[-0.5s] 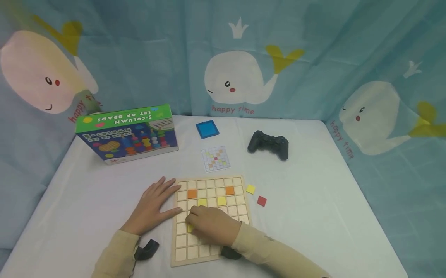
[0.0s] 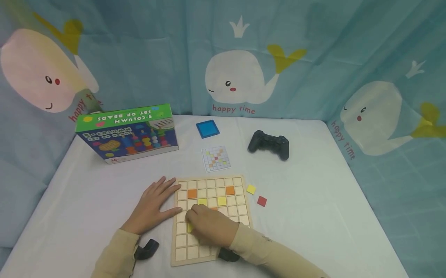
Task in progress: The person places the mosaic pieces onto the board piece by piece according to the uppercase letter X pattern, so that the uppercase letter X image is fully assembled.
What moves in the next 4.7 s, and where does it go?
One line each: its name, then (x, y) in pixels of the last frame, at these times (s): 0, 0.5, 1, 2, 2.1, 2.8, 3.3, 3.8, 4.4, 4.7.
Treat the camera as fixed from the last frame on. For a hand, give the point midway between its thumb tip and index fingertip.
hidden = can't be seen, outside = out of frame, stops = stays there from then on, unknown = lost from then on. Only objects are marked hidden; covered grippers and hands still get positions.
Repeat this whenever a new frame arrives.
yellow square tile: (190, 228) (192, 228) (202, 229) (203, 225) stops
red square tile: (262, 201) (262, 201) (262, 201) (261, 201) (262, 201) (260, 202) (248, 217) (238, 231) stops
right hand: (184, 227) (186, 229) (196, 230) (253, 204) (256, 206) (259, 207) (247, 222) (236, 236) (233, 238) (232, 237)

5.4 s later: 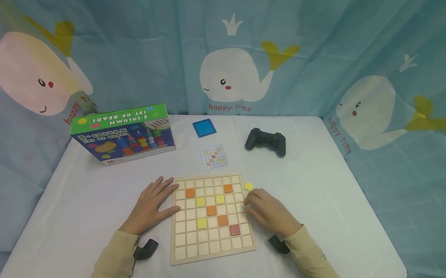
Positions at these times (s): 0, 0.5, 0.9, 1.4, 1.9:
yellow square tile: (249, 186) (248, 186) (248, 187) (238, 192) (198, 231)
right hand: (241, 210) (244, 194) (245, 192) (237, 196) (197, 234)

